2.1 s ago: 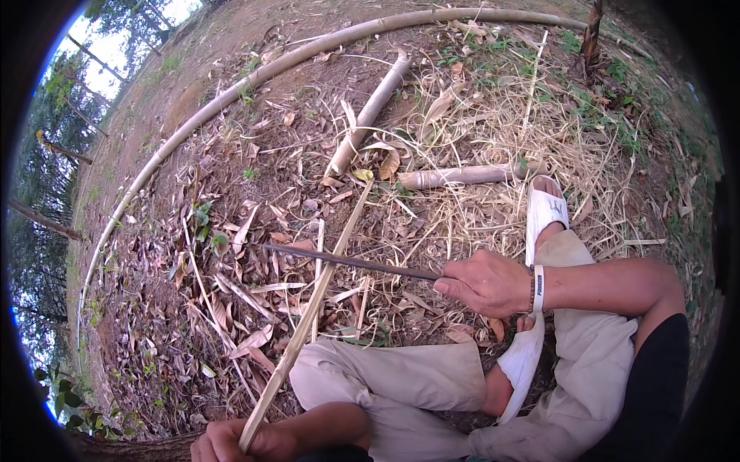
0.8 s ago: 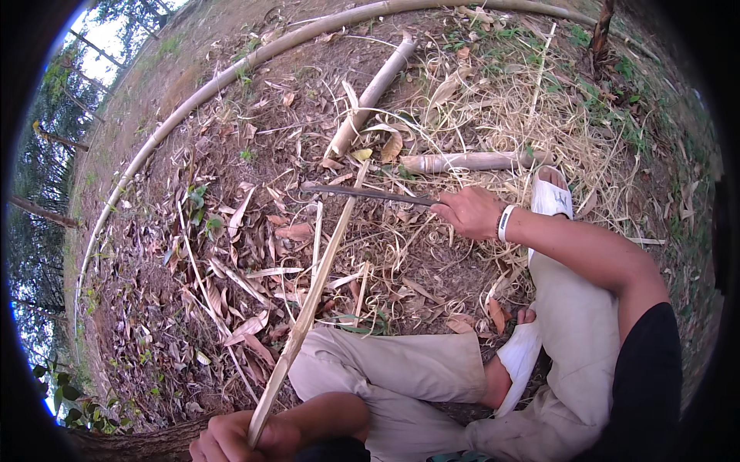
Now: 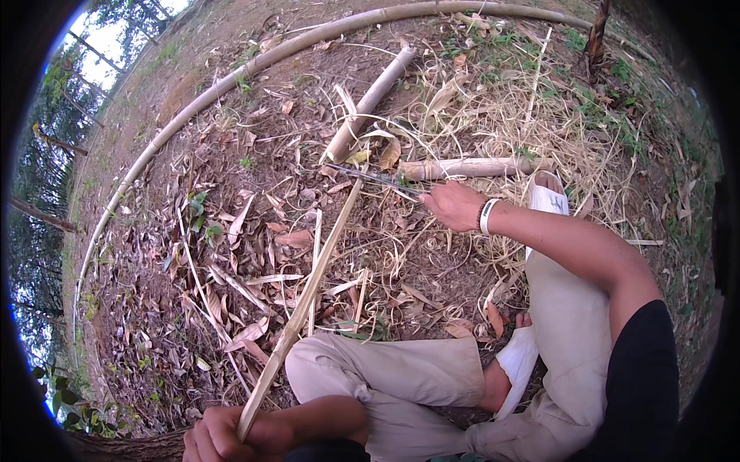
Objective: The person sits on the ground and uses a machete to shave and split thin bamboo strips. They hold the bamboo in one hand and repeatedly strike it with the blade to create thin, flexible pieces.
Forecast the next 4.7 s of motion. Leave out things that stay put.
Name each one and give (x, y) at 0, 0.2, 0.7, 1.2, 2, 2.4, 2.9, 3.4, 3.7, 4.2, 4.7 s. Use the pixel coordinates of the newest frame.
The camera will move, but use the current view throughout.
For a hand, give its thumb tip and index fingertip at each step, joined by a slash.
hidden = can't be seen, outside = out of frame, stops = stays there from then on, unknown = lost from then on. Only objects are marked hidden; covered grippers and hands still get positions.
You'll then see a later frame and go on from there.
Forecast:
machete: (379, 182) (393, 170) (295, 339) (304, 346) (313, 399) (312, 331) (312, 348) (412, 188) (369, 227) (324, 303) (320, 355)
thin bamboo strip: (305, 303) (284, 291) (274, 319) (301, 328) (314, 323) (325, 313) (331, 306) (298, 303) (276, 304) (283, 293) (306, 309)
left hand: outside outside outside outside outside outside outside outside outside/(227, 448) outside/(244, 455) outside
right hand: (426, 195)/(445, 209) (427, 186)/(453, 204) (411, 364)/(431, 335) (429, 355)/(432, 332) (443, 380)/(442, 357) (426, 343)/(427, 323) (433, 339)/(431, 316) (463, 225)/(475, 229) (441, 271)/(444, 266) (437, 327)/(440, 309) (457, 345)/(459, 325)

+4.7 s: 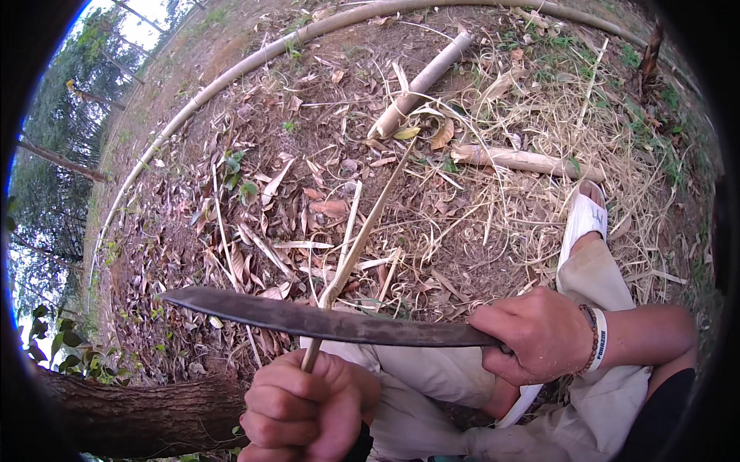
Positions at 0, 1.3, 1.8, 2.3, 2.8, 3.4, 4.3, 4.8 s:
machete: (345, 327) (283, 351) (329, 295) (393, 222) (414, 185) (422, 177) (369, 261) (325, 414)
thin bamboo strip: (342, 275) (365, 280) (381, 281) (415, 282) (395, 270) (324, 266) (339, 299) (402, 333)
left hand: outside/(300, 441) outside/(341, 444) outside/(364, 450) outside/(398, 458) outside/(365, 454) outside/(260, 453) outside outside
right hand: (485, 341)/(491, 320) (482, 351)/(483, 328) (459, 348)/(468, 322) (476, 289)/(486, 274) (488, 230)/(492, 223) (487, 225)/(498, 225) (472, 323)/(479, 308) (477, 404)/(480, 374)

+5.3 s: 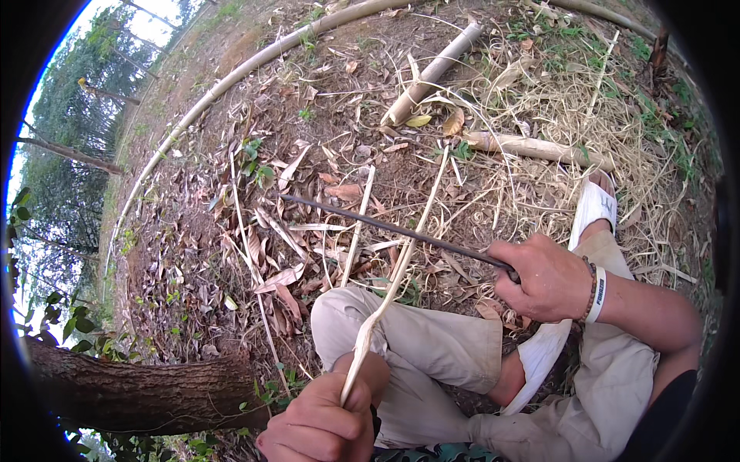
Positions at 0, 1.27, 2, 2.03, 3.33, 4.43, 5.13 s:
machete: (399, 230) (459, 181) (458, 174) (449, 182) (308, 190) (387, 15) outside
thin bamboo strip: (388, 298) (353, 268) (371, 269) (368, 268) (325, 273) (494, 164) (539, 182)
left hand: outside outside/(231, 451) outside/(269, 446) outside/(266, 446) (141, 446)/(204, 410) unknown
right hand: (493, 294)/(499, 281) (513, 233)/(522, 233) (507, 226)/(517, 229) (505, 233)/(514, 235) (473, 313)/(473, 302) (557, 268)/(551, 264) (640, 255)/(621, 256)

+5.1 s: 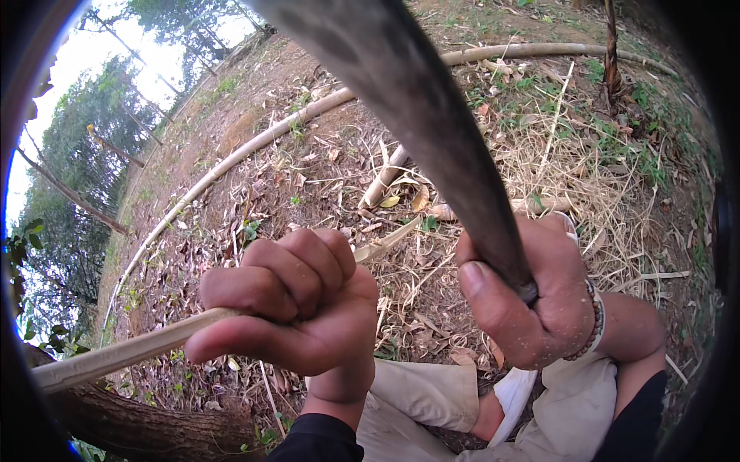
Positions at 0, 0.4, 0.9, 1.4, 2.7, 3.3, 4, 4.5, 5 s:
machete: (422, 115) (430, 112) (355, 211) (344, 199) (343, 191) (352, 231) (436, 97) (344, 261) (348, 279)
thin bamboo strip: (364, 253) (378, 243) (383, 246) (388, 247) (389, 248) (376, 262) (381, 248) (342, 276) (310, 304)
left hand: (180, 347)/(277, 315) (191, 341)/(294, 302) (204, 358)/(297, 313) (205, 340)/(306, 304) (203, 349)/(299, 311) (205, 346)/(296, 314) (203, 317)/(295, 291) (199, 361)/(268, 332) (194, 384)/(243, 367)
right hand: (468, 278)/(471, 282) (470, 279)/(475, 277) (453, 292)/(462, 292) (455, 290)/(464, 286) (442, 284)/(451, 281) (443, 298)/(460, 298) (473, 252)/(469, 263) (440, 315)/(448, 312) (433, 301)/(439, 293)

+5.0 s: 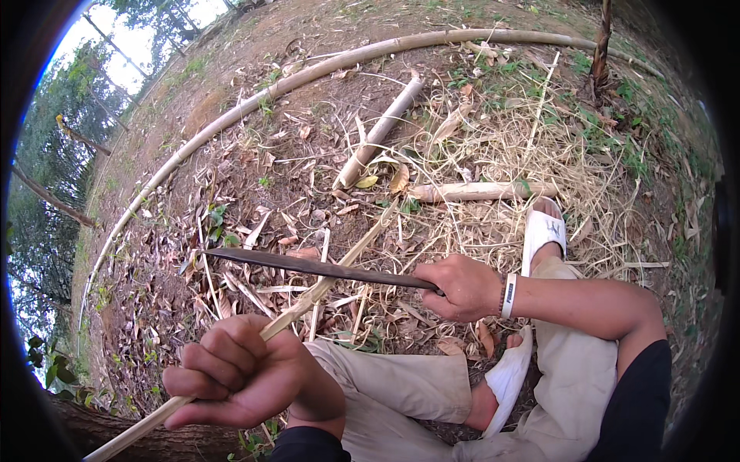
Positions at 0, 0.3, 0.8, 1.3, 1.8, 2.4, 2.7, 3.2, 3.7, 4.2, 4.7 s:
machete: (327, 269) (387, 218) (405, 216) (427, 217) (440, 205) (484, 255) (477, 256) (479, 257) (479, 258) (493, 259) (492, 256)
thin bamboo strip: (295, 312) (283, 310) (274, 316) (236, 304) (195, 285) (129, 313) (145, 212) (234, 242) (269, 272) stops
left hand: (167, 424)/(220, 395) (161, 411)/(212, 391) (163, 409)/(201, 387) (161, 358)/(187, 330) (177, 302)/(197, 282) (105, 345)/(111, 330) (99, 249)/(100, 247) (155, 244)/(158, 244) (280, 320)/(271, 311) (190, 244)/(190, 244) (261, 391)/(254, 395)
right hand: (424, 292)/(429, 283) (437, 261)/(447, 258) (452, 253)/(462, 253) (463, 243)/(476, 248) (481, 231)/(495, 237) (511, 271)/(523, 260) (532, 272)/(539, 260) (530, 274)/(537, 264) (528, 276)/(539, 263) (543, 277)/(552, 265) (537, 278)/(548, 265)

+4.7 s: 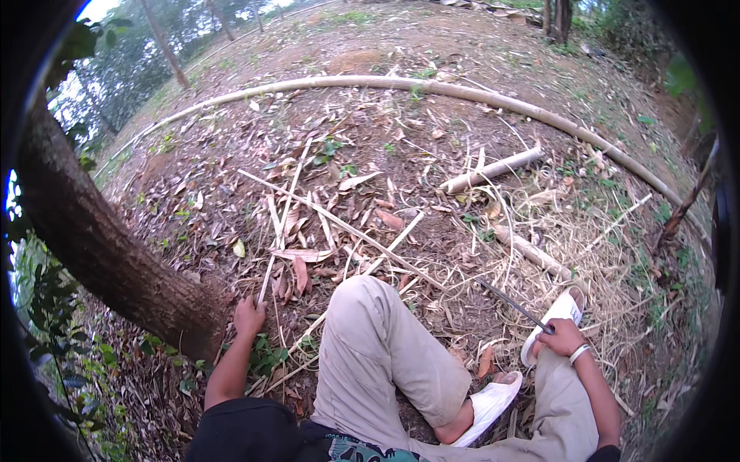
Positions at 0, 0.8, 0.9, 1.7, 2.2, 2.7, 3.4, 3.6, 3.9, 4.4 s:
machete: (515, 304) (503, 297) (505, 299) (516, 295) (525, 282) (518, 269) (508, 229) (482, 178) (570, 169) (488, 262)
thin bamboo strip: (283, 219) hidden hidden (429, 185) (437, 169) (457, 152) (466, 191) (424, 165) (409, 135) (383, 138)
left hand: (263, 305)/(254, 305) (273, 214)/(284, 223) (289, 201)/(301, 209) (439, 217)/(445, 222) (427, 218)/(434, 218) (441, 221)/(443, 220) (451, 229)/(459, 229) (423, 206)/(430, 204) (420, 197)/(435, 198) (406, 188)/(413, 181)
right hand: (538, 338)/(549, 335) (518, 327)/(529, 327) (520, 326)/(532, 328) (525, 317)/(531, 314) (528, 320)/(538, 322) (531, 306)/(538, 310) (531, 286)/(536, 291) (514, 251)/(516, 252) (565, 232)/(563, 239) (519, 301)/(528, 301)

